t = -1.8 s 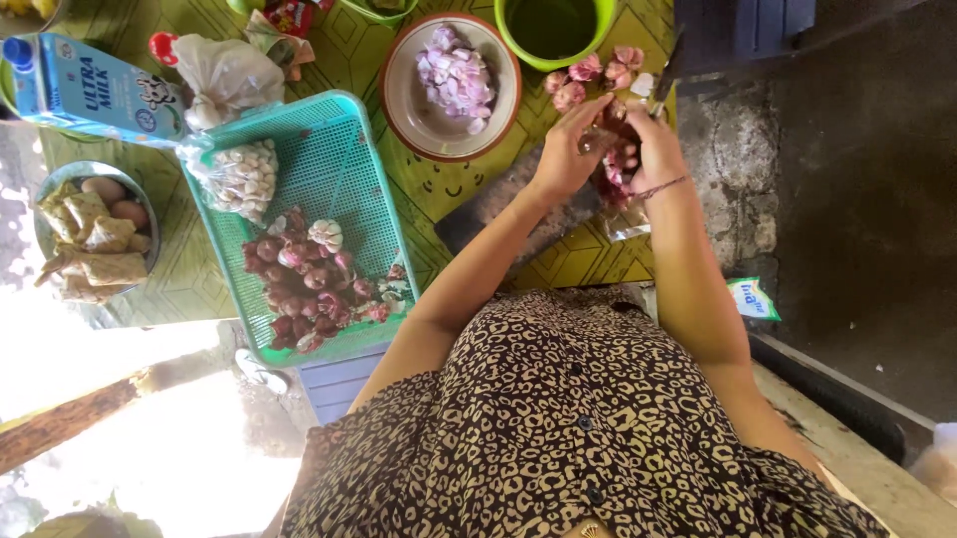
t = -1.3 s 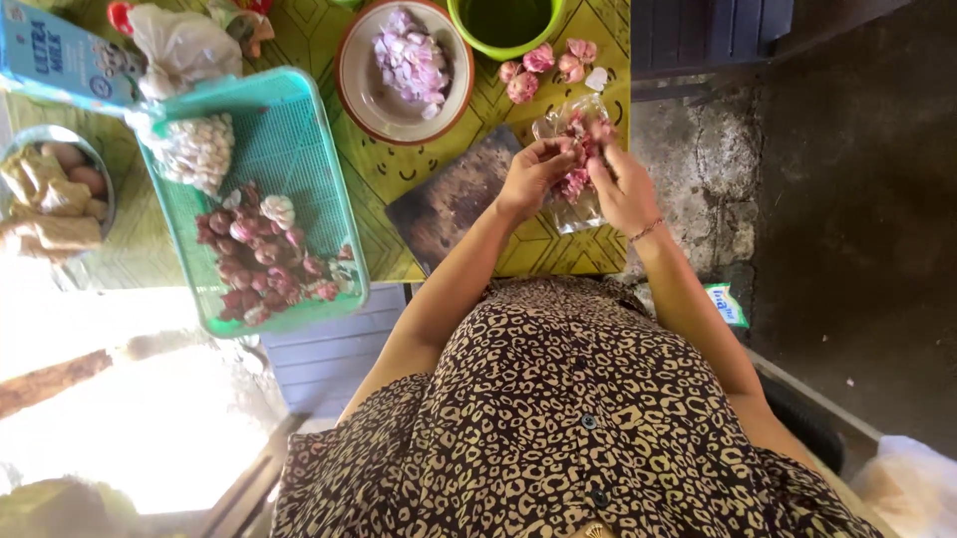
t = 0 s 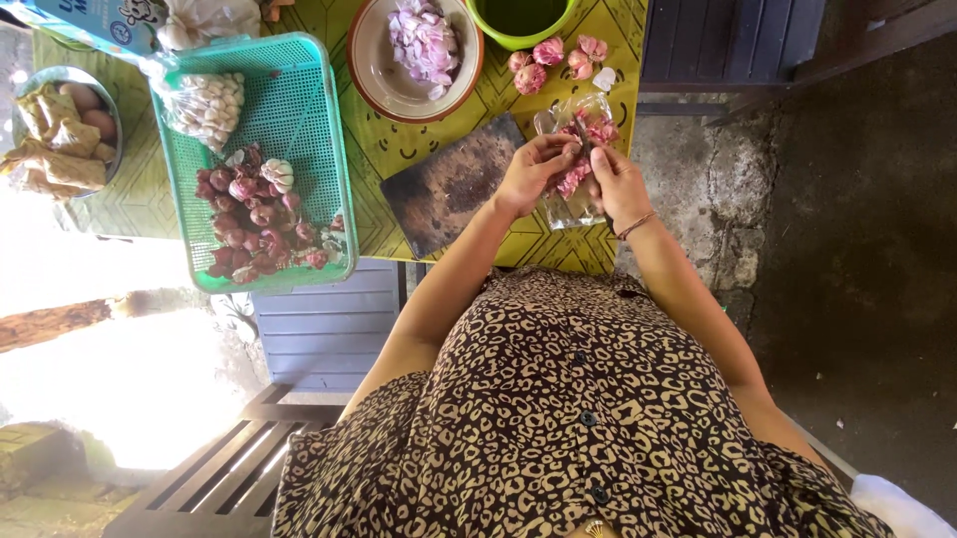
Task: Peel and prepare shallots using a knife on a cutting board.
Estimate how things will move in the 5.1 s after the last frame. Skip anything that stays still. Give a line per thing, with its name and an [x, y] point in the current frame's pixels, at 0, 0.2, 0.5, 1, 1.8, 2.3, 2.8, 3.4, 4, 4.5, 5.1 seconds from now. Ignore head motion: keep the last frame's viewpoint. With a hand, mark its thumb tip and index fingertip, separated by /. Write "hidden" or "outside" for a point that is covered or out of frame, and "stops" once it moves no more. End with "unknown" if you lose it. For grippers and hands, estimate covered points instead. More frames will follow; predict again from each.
left hand: [568, 153]/[576, 141] [562, 152]/[566, 140] [556, 145]/[559, 137] [559, 149]/[567, 130] [559, 144]/[566, 133] [559, 150]/[557, 139] [554, 147]/[556, 140] [560, 142]/[568, 134] [558, 143]/[569, 132] [572, 155]/[573, 150] [562, 147]/[572, 129]
right hand: [594, 151]/[578, 146] [595, 146]/[580, 145] [590, 144]/[579, 160] [577, 158]/[578, 129] [580, 160]/[579, 136] [589, 151]/[573, 141] [575, 163]/[578, 139] [586, 156]/[576, 140] [575, 159]/[582, 136] [581, 151]/[575, 139] [586, 159]/[582, 128]

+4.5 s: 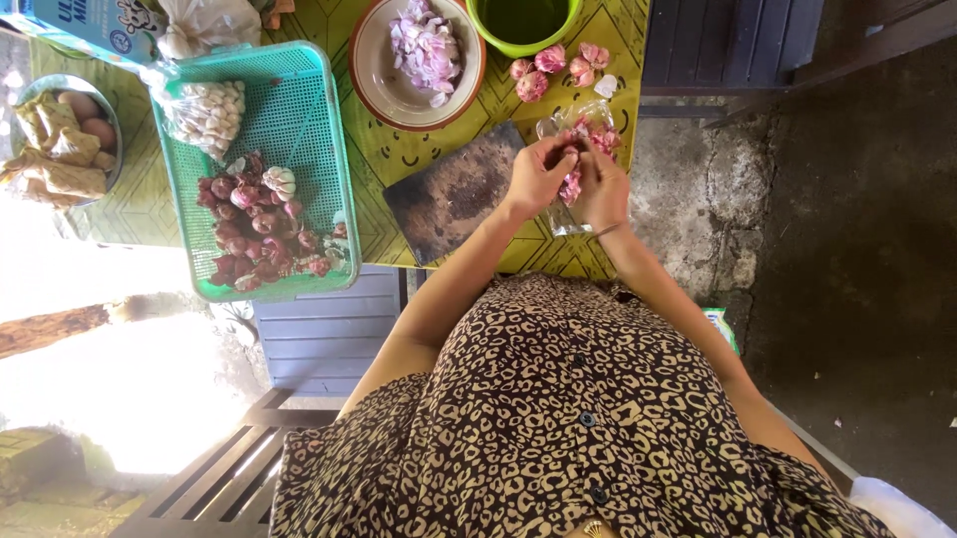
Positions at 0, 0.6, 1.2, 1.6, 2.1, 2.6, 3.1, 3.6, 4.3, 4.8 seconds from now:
left hand: [572, 156]/[573, 151] [562, 148]/[572, 130] [564, 157]/[562, 140] [554, 147]/[554, 136] [558, 149]/[563, 133] [561, 150]/[564, 132] [561, 150]/[564, 128] [557, 154]/[559, 132] [555, 148]/[561, 128] [550, 148]/[547, 138]
right hand: [582, 152]/[576, 140] [587, 160]/[582, 130] [579, 163]/[580, 140] [596, 157]/[583, 160] [580, 168]/[582, 140] [586, 160]/[582, 140] [579, 163]/[581, 134] [572, 168]/[569, 138] [594, 150]/[591, 132] [572, 161]/[571, 135]

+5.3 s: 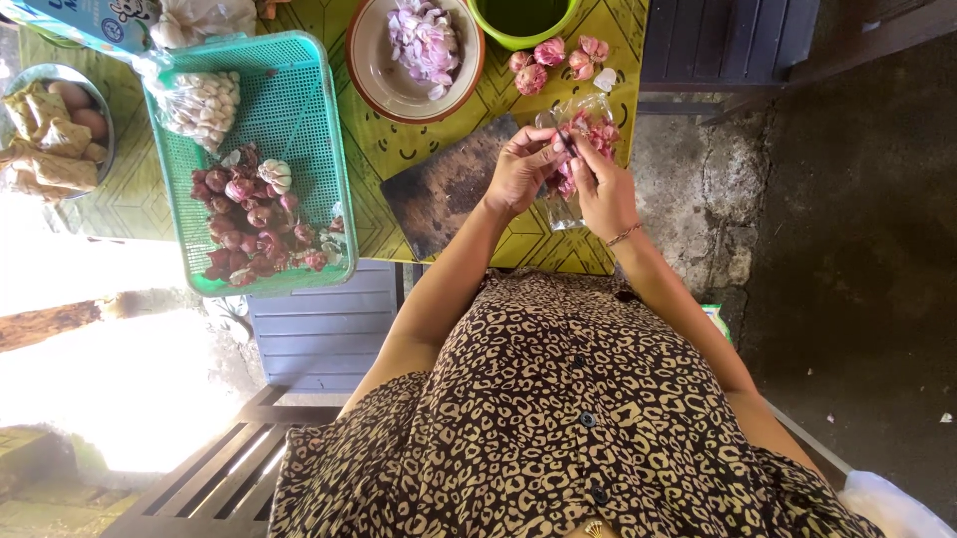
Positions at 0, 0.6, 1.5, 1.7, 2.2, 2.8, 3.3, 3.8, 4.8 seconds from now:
small kitchen knife: [568, 143] [595, 136] [548, 145] [544, 140] [548, 141] [552, 133] [539, 132] [569, 131] [559, 129]
small round purple shallot: [559, 142] [556, 142] [543, 136] [537, 131] [531, 128] [528, 132] [530, 128] [539, 125] [549, 129]
left hand: [554, 145]/[551, 135] [544, 142]/[553, 129] [535, 142]/[534, 132] [531, 139]/[533, 123] [526, 133]/[531, 124] [522, 135]/[524, 126] [528, 133]/[528, 121] [534, 131]/[536, 116] [546, 135]/[543, 123]
right hand: [575, 158]/[576, 130] [600, 147]/[588, 138] [557, 161]/[560, 128] [552, 157]/[553, 130] [550, 152]/[549, 122] [554, 135]/[544, 125] [550, 149]/[548, 120] [569, 143]/[562, 120] [566, 146]/[566, 122]

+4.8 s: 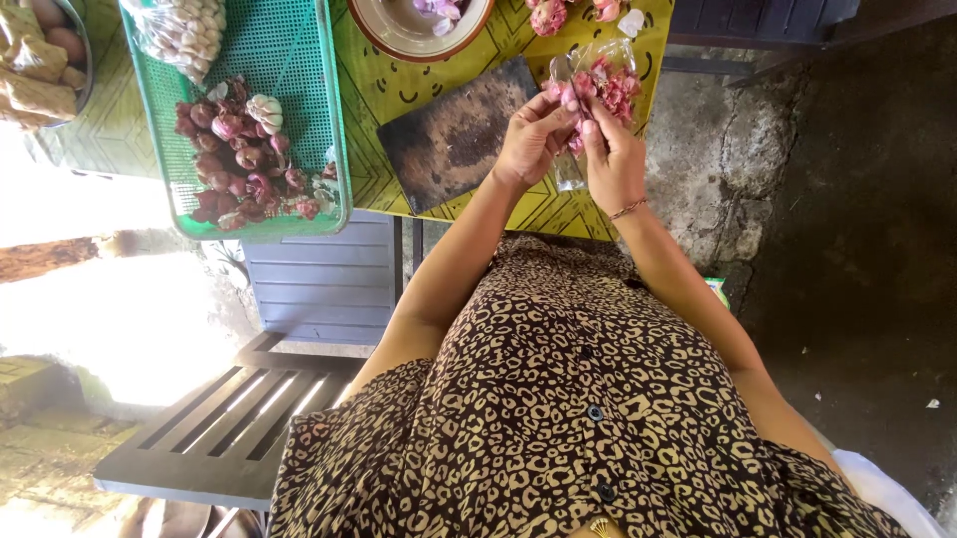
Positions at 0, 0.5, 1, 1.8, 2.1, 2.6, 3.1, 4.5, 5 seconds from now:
small kitchen knife: [580, 100] [594, 101] [601, 101] [589, 115] [572, 113] [574, 111] [613, 108] [603, 123] [603, 111]
small round purple shallot: [568, 99] [565, 98] [569, 107] [572, 117] [571, 120] [572, 118] [567, 114] [494, 120] [490, 133]
left hand: [564, 105]/[562, 92] [561, 102]/[565, 89] [567, 107]/[566, 94] [577, 129]/[573, 106] [574, 127]/[572, 105] [576, 122]/[572, 104] [558, 112]/[569, 93] [502, 136]/[492, 100] [512, 143]/[492, 98]
right hand: [587, 120]/[588, 93] [593, 110]/[596, 88] [601, 109]/[603, 88] [587, 133]/[590, 105] [585, 134]/[586, 108] [585, 131]/[591, 104] [611, 108]/[600, 125] [583, 117]/[589, 115] [587, 118]/[591, 91]

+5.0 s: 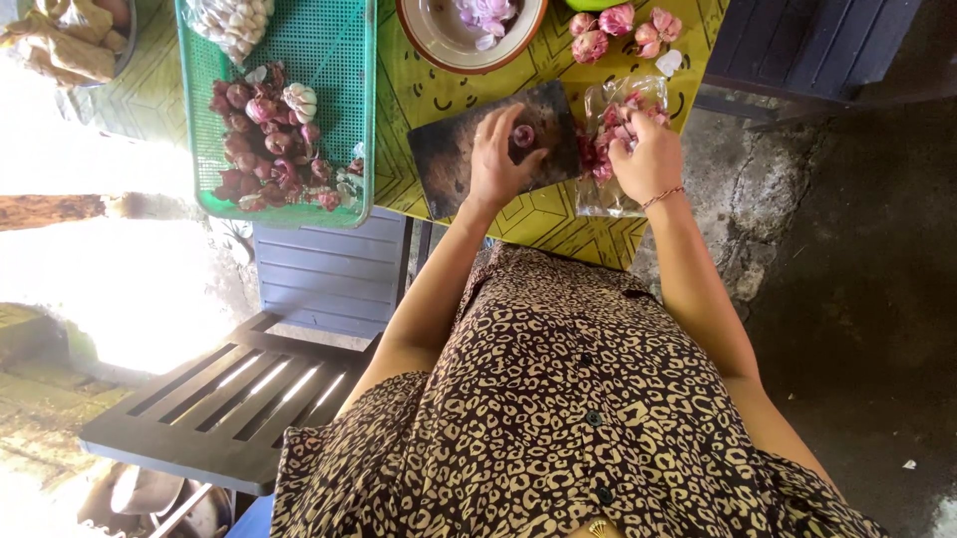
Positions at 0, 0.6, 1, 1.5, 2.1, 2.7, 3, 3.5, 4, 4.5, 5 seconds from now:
small kitchen knife: [630, 131] [660, 131] [682, 126] [680, 117] [682, 115] [649, 114] [666, 103] [668, 75] [647, 101] [659, 106] [612, 120]
pink shallot: [589, 46] [591, 53] [593, 56] [595, 60] [605, 68] [619, 125] [617, 123] [593, 123] [597, 122] stops
small pink-purple shallot: hidden hidden hidden hidden hidden hidden [631, 120] [642, 87] [622, 69] stops
left hand: [537, 153]/[523, 107] [596, 52]/[607, 39] [579, 45]/[589, 33] [589, 50]/[573, 21] [599, 82]/[595, 50] [620, 144]/[624, 119] [615, 135]/[624, 109] [595, 124]/[600, 106] [607, 138]/[602, 110] [600, 131]/[606, 114] [596, 130]/[594, 115]
right hand: [613, 137]/[620, 111] [630, 129]/[642, 133] [647, 140]/[657, 132] [648, 128]/[647, 138] [646, 125]/[644, 118] [638, 115]/[638, 122] [643, 110]/[635, 116] [641, 68]/[645, 73] [614, 96]/[611, 103] [637, 121]/[635, 111] [616, 141]/[625, 114]

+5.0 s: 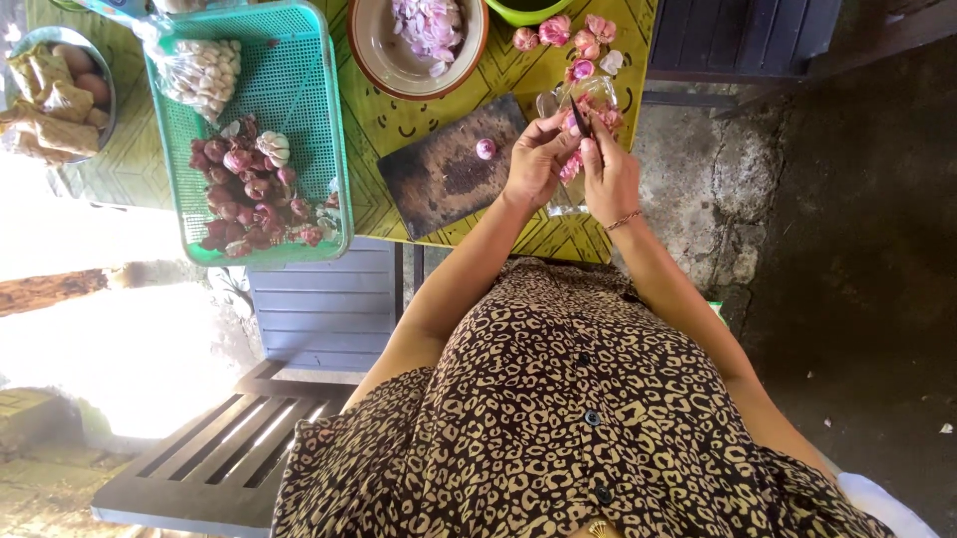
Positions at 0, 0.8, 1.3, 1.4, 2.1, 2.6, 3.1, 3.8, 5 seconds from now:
small kitchen knife: [579, 118] [577, 129] [595, 126] [586, 126] [592, 128] [584, 132] [597, 129] [591, 132] [572, 132]

